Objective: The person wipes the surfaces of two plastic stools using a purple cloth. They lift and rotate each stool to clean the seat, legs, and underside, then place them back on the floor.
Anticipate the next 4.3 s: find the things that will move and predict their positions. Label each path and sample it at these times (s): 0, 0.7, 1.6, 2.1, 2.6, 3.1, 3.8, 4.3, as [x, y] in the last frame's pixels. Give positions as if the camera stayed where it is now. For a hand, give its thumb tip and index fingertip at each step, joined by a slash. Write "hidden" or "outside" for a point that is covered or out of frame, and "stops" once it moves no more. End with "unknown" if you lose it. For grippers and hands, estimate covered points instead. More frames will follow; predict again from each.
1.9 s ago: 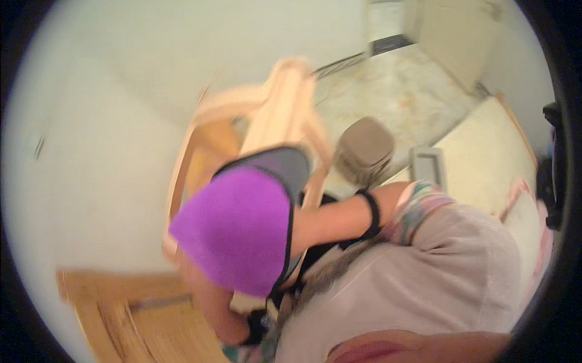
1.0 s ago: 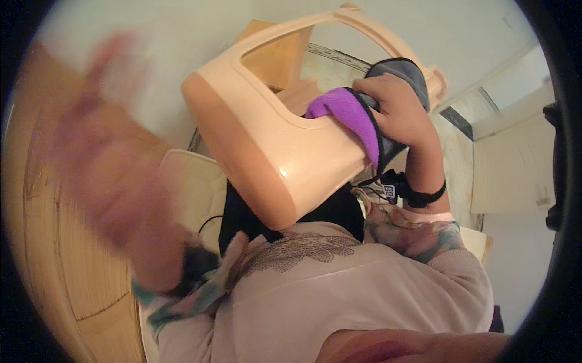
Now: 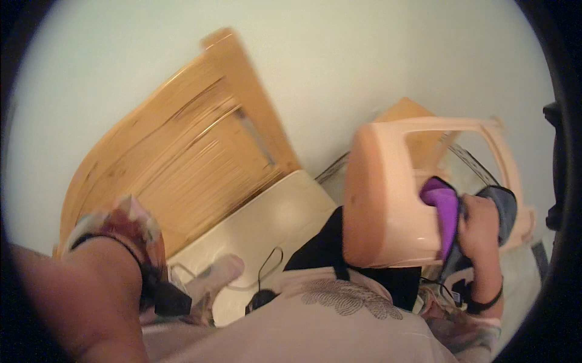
peach plastic stool with orange seat: [423, 191] [420, 195] [408, 208] [424, 201] [434, 189] [444, 193] [440, 199] [451, 193]
purple and gray cloth: [459, 218] [416, 218] [462, 197] [486, 254] [518, 204] [429, 207] [505, 213] [387, 222]
left hand: [273, 234]/[269, 155] [362, 210]/[367, 183] [373, 204]/[372, 190] [376, 201]/[375, 189] [376, 202]/[379, 187] [388, 190]/[384, 178] [386, 203]/[380, 180] [400, 184]/[391, 169]
right hand: [457, 211]/[464, 205] [378, 237]/[386, 212] [488, 211]/[508, 190] [494, 272]/[516, 259] [505, 218]/[522, 189] [394, 249]/[416, 212] [495, 211]/[524, 201] [362, 272]/[361, 252]

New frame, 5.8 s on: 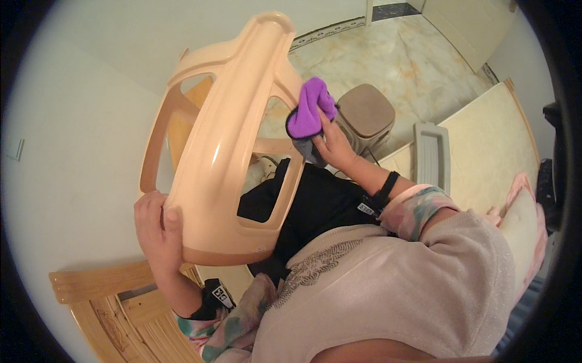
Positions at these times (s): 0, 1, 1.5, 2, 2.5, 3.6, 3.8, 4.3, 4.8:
peach plastic stool with orange seat: [223, 145] [250, 141] [261, 134] [254, 137] [246, 148] [249, 147] [244, 151] [249, 147] [249, 144]
purple and gray cloth: [311, 116] [324, 126] [320, 127] [308, 151] [297, 189] [299, 200] [296, 175] [275, 183] [311, 191]
left hand: [173, 207]/[166, 201] [189, 199]/[191, 186] [271, 183]/[258, 178] [275, 175]/[271, 179] [276, 202]/[273, 190] [220, 194]/[220, 188] [234, 199]/[235, 199] [233, 201]/[229, 196] [230, 208]/[227, 197]
right hand: [313, 139]/[316, 109] [325, 97]/[325, 103] [321, 92]/[329, 103] [326, 165]/[306, 147] [290, 188]/[287, 167] [301, 207]/[286, 180] [291, 173]/[294, 132] [284, 208]/[266, 171] [305, 205]/[296, 170]

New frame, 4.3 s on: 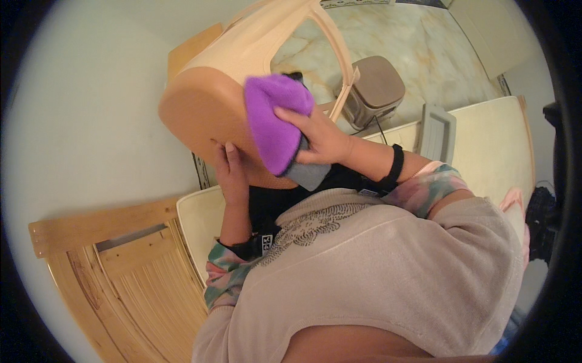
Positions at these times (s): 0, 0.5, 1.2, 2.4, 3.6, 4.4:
peach plastic stool with orange seat: [255, 91] [256, 87] [248, 91] [254, 68] [250, 67] [237, 85]
purple and gray cloth: [280, 125] [314, 146] [215, 184] [210, 108] [236, 99] [254, 115]
left hand: [229, 145]/[225, 141] [225, 153]/[222, 142] [190, 189]/[203, 161] [137, 88]/[160, 72] [185, 98]/[183, 105] [192, 92]/[187, 103]
right hand: [286, 155]/[273, 108] [305, 159]/[302, 121] [209, 200]/[197, 150] [200, 124]/[193, 97] [258, 144]/[241, 102] [277, 153]/[271, 126]

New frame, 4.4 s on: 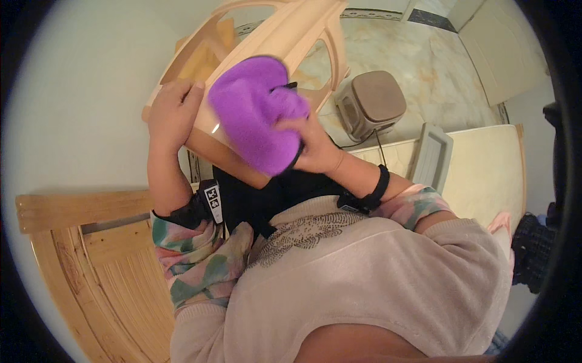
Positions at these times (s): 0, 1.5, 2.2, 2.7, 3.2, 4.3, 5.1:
peach plastic stool with orange seat: [246, 82] [251, 76] [247, 84] [244, 80] [234, 81] [244, 83] [220, 87]
purple and gray cloth: [259, 113] [340, 82] [306, 137] [251, 172] [246, 102] [214, 155] [202, 162]
left hand: [200, 82]/[193, 93] [201, 89]/[193, 97] [201, 84]/[195, 92] [205, 78]/[201, 86] [198, 75]/[200, 59] [213, 154]/[210, 152] [243, 168]/[208, 151]
right hand: [277, 155]/[275, 127] [327, 96]/[344, 80] [307, 151]/[306, 132] [255, 176]/[265, 153] [208, 51]/[215, 36] [223, 68]/[246, 72] [206, 102]/[227, 105]

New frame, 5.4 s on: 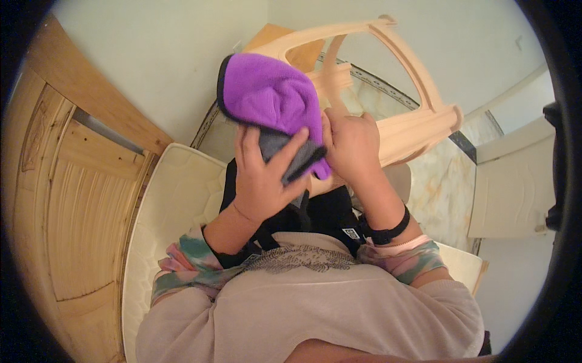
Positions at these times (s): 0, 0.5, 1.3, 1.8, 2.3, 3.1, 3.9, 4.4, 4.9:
peach plastic stool with orange seat: [335, 104] [337, 111] [330, 110] [336, 118] [326, 120] [356, 110] [330, 132] [335, 139] [340, 135]
purple and gray cloth: [273, 111] [224, 86] [304, 166] [220, 83] [227, 104] [259, 102] [296, 130] [327, 140] [323, 139]
left hand: [299, 170]/[303, 132] [242, 94]/[230, 77] [307, 222]/[326, 200] [216, 89]/[216, 78] [217, 98]/[231, 100] [238, 108]/[241, 111] [278, 117]/[276, 123] [326, 160]/[332, 141] [314, 157]/[323, 144]
right hand: [317, 114]/[329, 129] [321, 141]/[334, 158] [338, 133]/[346, 147] [349, 152]/[357, 166] [382, 151]/[380, 149] [414, 124]/[390, 131] [382, 144]/[364, 142] [369, 161]/[370, 169] [338, 179]/[342, 165]

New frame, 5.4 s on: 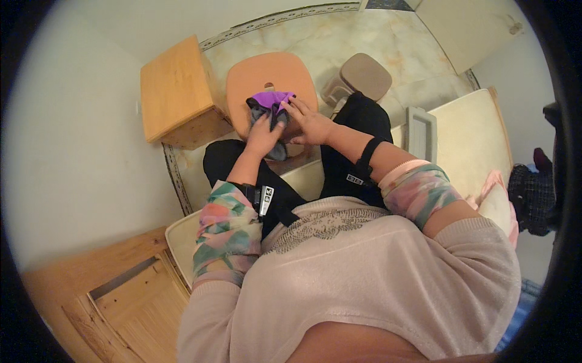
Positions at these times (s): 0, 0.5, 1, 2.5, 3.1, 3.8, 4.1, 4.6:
purple and gray cloth: [270, 113] [264, 117] [265, 93] [270, 105] [245, 100] [247, 71] [266, 82] [262, 121]
left hand: [281, 124]/[274, 112] [226, 117]/[229, 117] [238, 122]/[243, 124] [251, 123]/[234, 112] [263, 117]/[250, 96] [267, 78]/[258, 61] [282, 96]/[283, 76] [273, 147]/[274, 120]
right hand: [294, 142]/[282, 102] [280, 151]/[261, 134] [274, 103]/[256, 89] [278, 129]/[268, 104] [288, 89]/[295, 112] [291, 85]/[300, 110] [296, 81]/[302, 108] [296, 83]/[302, 105]

